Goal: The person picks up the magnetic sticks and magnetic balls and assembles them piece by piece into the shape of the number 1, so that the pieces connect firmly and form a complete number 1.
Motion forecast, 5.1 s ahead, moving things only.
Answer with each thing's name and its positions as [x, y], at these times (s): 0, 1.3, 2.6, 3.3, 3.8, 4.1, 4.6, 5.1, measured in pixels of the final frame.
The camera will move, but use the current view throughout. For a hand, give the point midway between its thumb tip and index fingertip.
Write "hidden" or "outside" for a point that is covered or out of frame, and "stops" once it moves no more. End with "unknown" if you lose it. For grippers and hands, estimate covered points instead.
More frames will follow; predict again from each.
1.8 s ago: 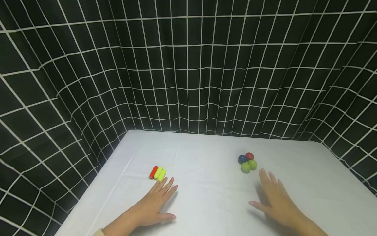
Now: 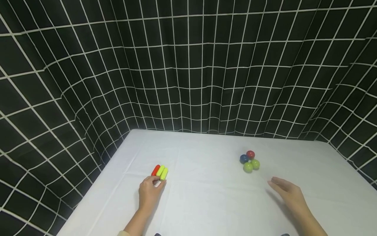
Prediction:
yellow magnetic stick: [164, 174] [166, 174] [178, 174] [187, 173] [194, 172] [196, 174] [202, 175] [204, 176]
left hand: [166, 180] [169, 177] [182, 177] [190, 176] [197, 176] [200, 177] [206, 176] [208, 178]
right hand: [276, 179] [275, 181] [275, 181] [275, 181] [275, 181] [275, 182] [273, 181] [268, 176]

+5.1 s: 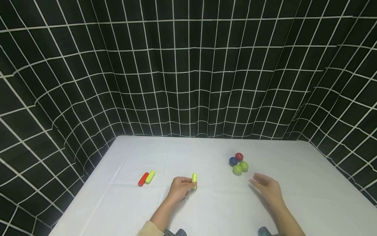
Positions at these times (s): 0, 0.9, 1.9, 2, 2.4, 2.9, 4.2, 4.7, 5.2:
green magnetic ball: [244, 167] [244, 167] [244, 166] [244, 166] [244, 166] [243, 166] [249, 174] [248, 178] [238, 182]
right hand: [257, 177] [251, 164] [248, 164] [248, 164] [248, 164] [248, 165] [254, 171] [252, 176] [242, 179]

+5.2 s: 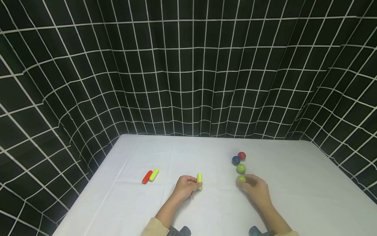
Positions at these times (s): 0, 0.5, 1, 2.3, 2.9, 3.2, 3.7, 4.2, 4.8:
green magnetic ball: [241, 180] [235, 181] [225, 179] [204, 171] stops
right hand: [244, 178] [238, 177] [227, 176] [207, 168] [205, 168] [204, 168] [204, 168] [205, 168] [211, 170]

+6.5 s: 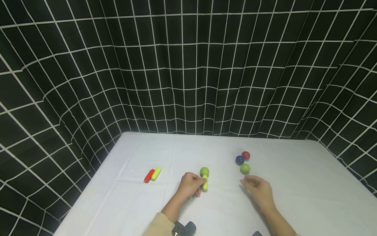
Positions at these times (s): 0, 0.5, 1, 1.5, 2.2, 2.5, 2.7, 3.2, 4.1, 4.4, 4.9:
green magnetic ball: [245, 169] [245, 169] [245, 169] [245, 169] [245, 168] [245, 169] [244, 171] [240, 174] [230, 183] [226, 185] [218, 190]
right hand: [247, 179] [252, 178] [253, 174] [251, 169] [250, 168] [250, 169] [248, 170] [245, 173] [234, 182] [230, 185] [221, 190]

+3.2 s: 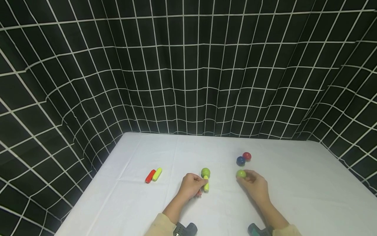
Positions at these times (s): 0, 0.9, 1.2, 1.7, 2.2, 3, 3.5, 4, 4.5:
green magnetic ball: [241, 175] [231, 183] [227, 185] [219, 191] [211, 196] [207, 195] stops
right hand: [246, 174] [235, 183] [231, 185] [222, 191] [214, 196] [211, 195] stops

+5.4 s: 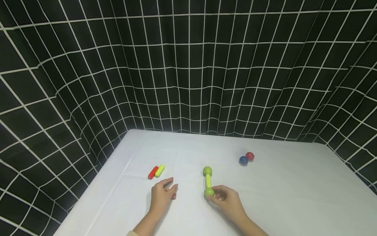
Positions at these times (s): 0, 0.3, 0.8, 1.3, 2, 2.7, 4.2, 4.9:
yellow magnetic stick: [160, 171] [160, 171] [160, 171] [160, 171] [161, 170] [161, 169] [169, 171] [173, 173]
left hand: [179, 182] [171, 183] [165, 182] [162, 180] [161, 173] [164, 170] [171, 172] [176, 174]

